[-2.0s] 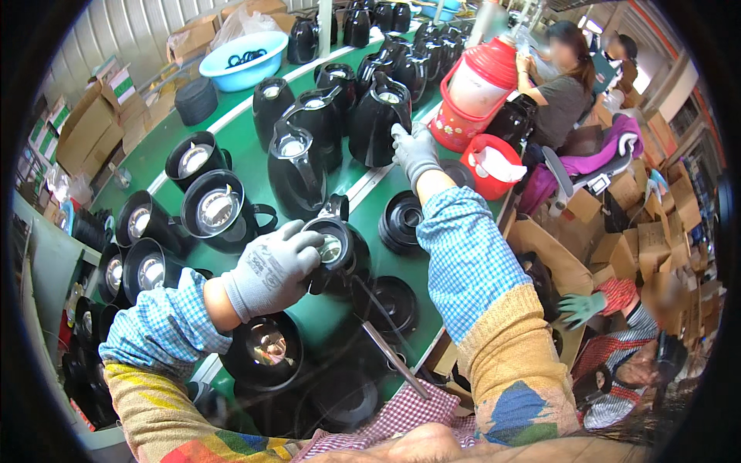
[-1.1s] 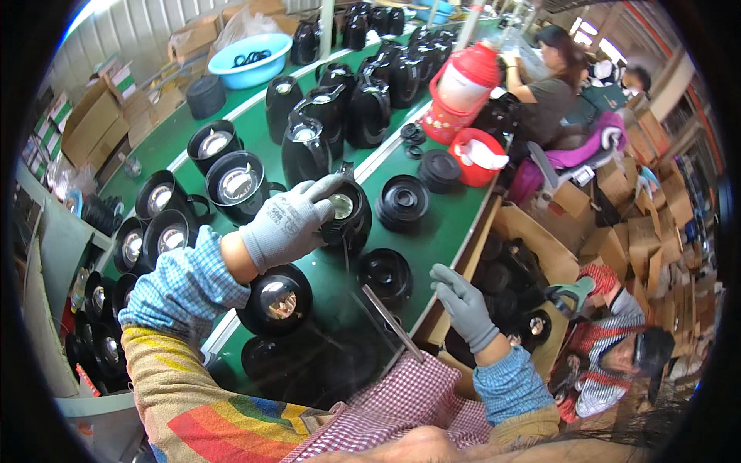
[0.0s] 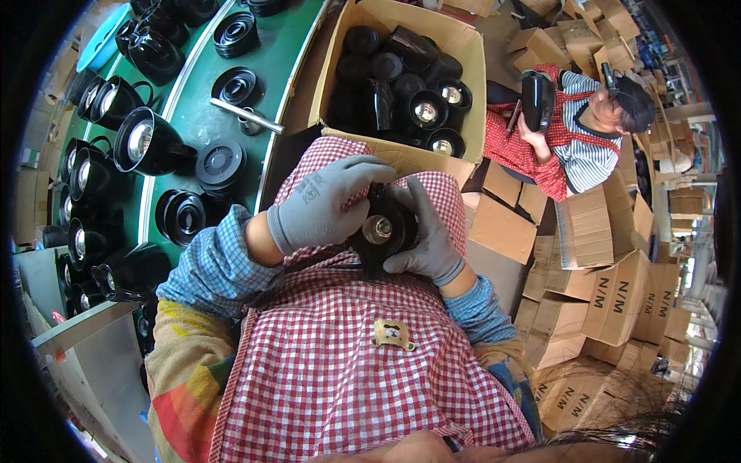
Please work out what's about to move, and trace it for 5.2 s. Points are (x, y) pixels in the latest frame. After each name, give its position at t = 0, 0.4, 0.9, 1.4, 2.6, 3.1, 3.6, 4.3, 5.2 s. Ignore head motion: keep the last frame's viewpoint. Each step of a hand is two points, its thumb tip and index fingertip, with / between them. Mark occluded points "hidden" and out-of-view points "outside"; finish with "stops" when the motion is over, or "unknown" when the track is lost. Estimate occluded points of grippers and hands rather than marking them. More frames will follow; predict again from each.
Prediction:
black thermos jug: (382, 229) (387, 229) (370, 209) (403, 195) (384, 217) stops
metal T-handle wrench: (248, 118) (248, 118) (248, 118) (248, 118) (247, 125) (412, 165) (410, 183) (406, 177) (415, 159)
left hand: (362, 202)/(388, 173) (376, 221)/(395, 188) (329, 201)/(340, 181) (345, 218)/(343, 191) (232, 118)/(234, 113) (396, 163)/(385, 148) (400, 177)/(395, 169) (407, 147)/(407, 144) (433, 227)/(416, 220)
right hand: (386, 275)/(407, 177) (389, 268)/(409, 174) (424, 212)/(449, 172) (463, 244)/(441, 163) (432, 170)/(425, 143) (433, 172)/(423, 147) (432, 197)/(422, 179) (432, 168)/(387, 137) (408, 151)/(411, 163)

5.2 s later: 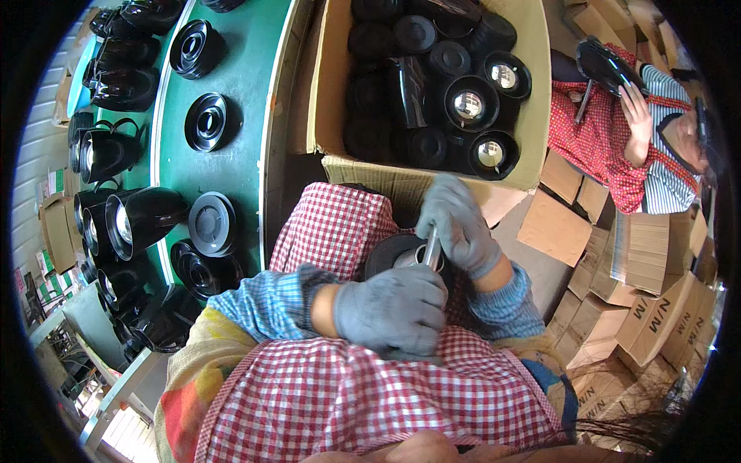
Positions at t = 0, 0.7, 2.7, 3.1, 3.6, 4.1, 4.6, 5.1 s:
black thermos jug: (396, 260) (397, 265) (162, 15) (146, 24) stops
black thermos jug: (108, 153) (108, 153) (108, 153) (108, 153) (108, 153) (93, 149) (264, 267) (392, 301)
metal T-handle wrench: (430, 255) (516, 206) (438, 212) (235, 145) (209, 176) stops
left hand: (430, 362)/(417, 340) (340, 314)/(352, 310) (164, 41)/(154, 42) (81, 180)/(84, 171) (105, 171)/(98, 161) (102, 159)/(90, 135) (242, 292)/(219, 287) (347, 277)/(375, 259)
right hand: (426, 223)/(433, 227) (522, 217)/(505, 215) (462, 232)/(456, 241) (283, 139)/(298, 138) (238, 169)/(243, 141) (420, 183)/(412, 175) (416, 279)/(410, 226) (428, 307)/(440, 278)

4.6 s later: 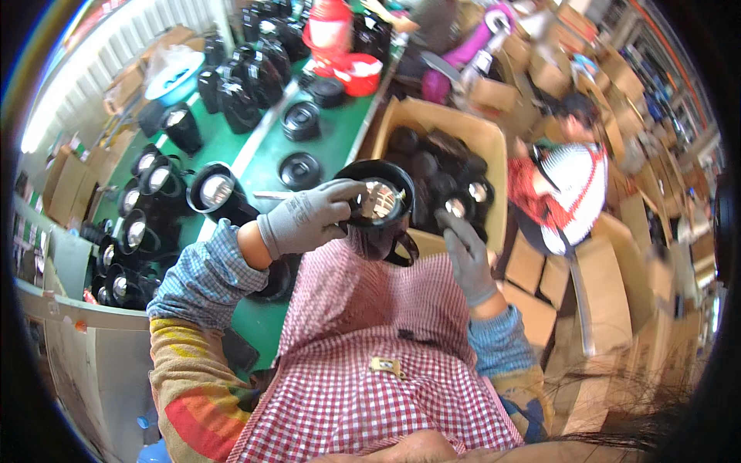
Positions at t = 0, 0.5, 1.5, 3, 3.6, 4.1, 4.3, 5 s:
black thermos jug: (376, 211) (415, 303) (425, 302) (433, 310) (432, 316) (433, 314) (430, 313) (423, 311)
round black base cap: (284, 230) (284, 230) (282, 232) (444, 291) (442, 297) (446, 291) (442, 291) (434, 289)
left hand: (338, 239)/(338, 219) (386, 278)/(410, 261) (287, 260)/(279, 228) (435, 276)/(440, 285) (433, 291)/(438, 290) (433, 315)/(442, 289) (440, 302)/(445, 282) (424, 277)/(433, 282)
right hand: (447, 235)/(441, 217) (440, 305)/(448, 281) (465, 270)/(455, 263) (458, 301)/(445, 297) (456, 300)/(440, 298) (453, 302)/(441, 288) (447, 297)/(442, 278) (430, 302)/(435, 281)

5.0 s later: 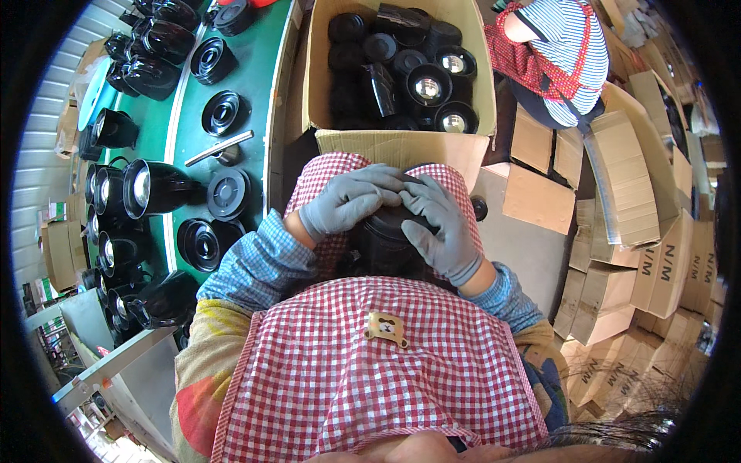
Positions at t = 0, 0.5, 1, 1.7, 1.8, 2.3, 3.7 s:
black thermos jug: (390, 244) (396, 244) (414, 255) (401, 235) (399, 232) (395, 228) (391, 243)
round black base cap: (395, 216) (398, 210) (401, 209) (404, 208) (404, 203) (399, 202) (403, 212)
left hand: (379, 202)/(397, 201) (416, 237)/(415, 156) (423, 244)/(422, 164) (404, 192)/(405, 137) (404, 186)/(408, 140) (396, 174)/(409, 171) (373, 200)/(392, 196)
right hand: (399, 229)/(403, 197) (439, 206)/(414, 180) (442, 178)/(408, 171) (424, 214)/(410, 161) (427, 224)/(414, 152) (412, 235)/(392, 162) (386, 192)/(378, 93)

